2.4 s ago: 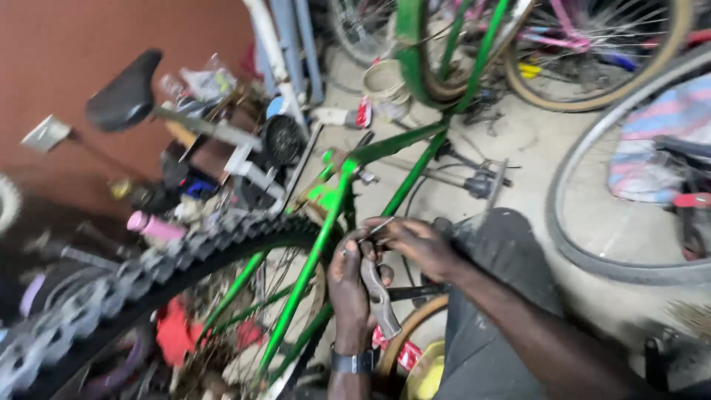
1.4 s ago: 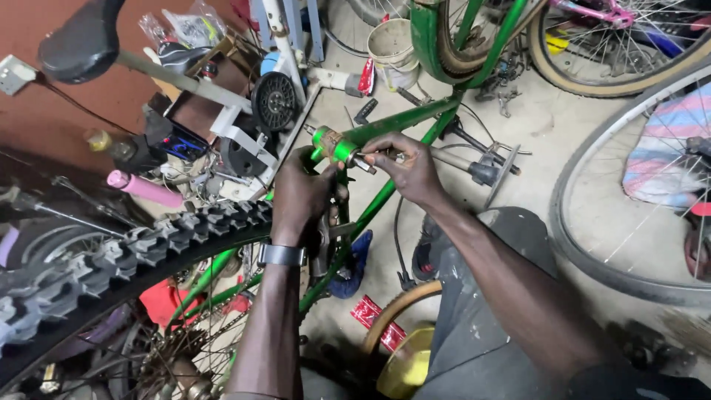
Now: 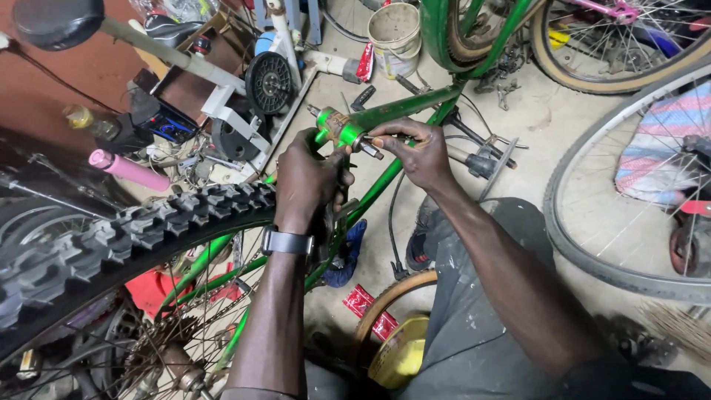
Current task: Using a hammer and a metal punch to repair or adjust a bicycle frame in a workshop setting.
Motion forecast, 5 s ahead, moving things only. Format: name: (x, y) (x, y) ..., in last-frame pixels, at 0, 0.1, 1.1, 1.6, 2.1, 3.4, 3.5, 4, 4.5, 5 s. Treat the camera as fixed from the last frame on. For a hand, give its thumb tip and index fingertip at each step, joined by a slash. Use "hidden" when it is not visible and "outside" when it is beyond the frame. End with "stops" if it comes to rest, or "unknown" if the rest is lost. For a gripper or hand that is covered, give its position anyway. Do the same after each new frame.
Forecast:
right hand: (372, 142)/(372, 135) (371, 142)/(372, 135) (370, 141)/(371, 134) (372, 138)/(373, 134) (370, 140)/(373, 135) (372, 141)/(369, 138) (372, 141)/(369, 138) (364, 144)/(364, 139) stops

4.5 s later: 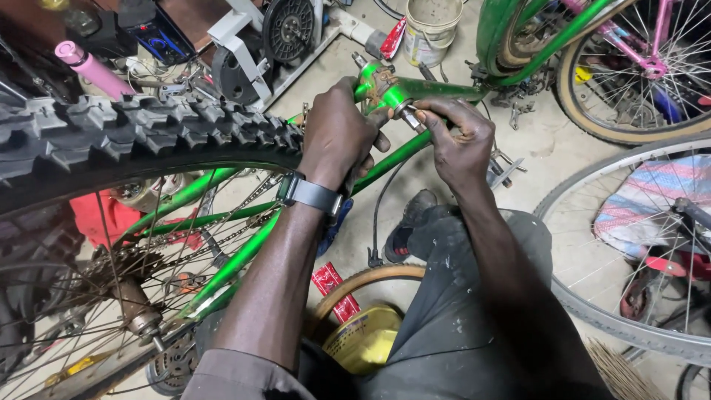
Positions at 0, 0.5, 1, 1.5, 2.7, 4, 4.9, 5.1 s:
claw hammer with dark handle: (350, 187) (350, 185) (350, 181) (349, 180) (356, 181) (370, 175) stops
right hand: (418, 109)/(416, 106) (421, 112)/(416, 105) (423, 110)/(415, 105) (410, 116)/(402, 110) (423, 121)/(423, 110) (425, 111)/(421, 104) stops

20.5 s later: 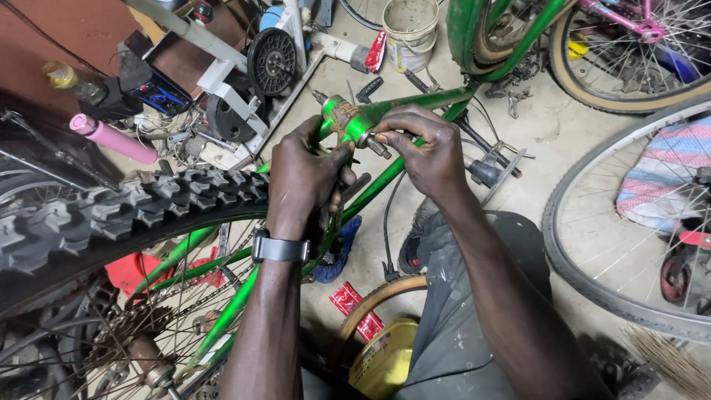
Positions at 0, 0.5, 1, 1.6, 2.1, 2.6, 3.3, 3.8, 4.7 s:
thin metal punch: (373, 134) (374, 136) (376, 134) (406, 129) (401, 129) (397, 136) (374, 136) stops
left hand: (346, 150)/(330, 131) (346, 151)/(328, 132) (346, 149)/(331, 133) (351, 149)/(328, 129) (349, 145)/(326, 127) stops
right hand: (376, 132)/(377, 130) (376, 133)/(376, 133) (379, 134)/(380, 130) (381, 124)/(383, 131) (386, 132)/(389, 137) (401, 150)/(389, 128) (376, 137)/(376, 132) stops

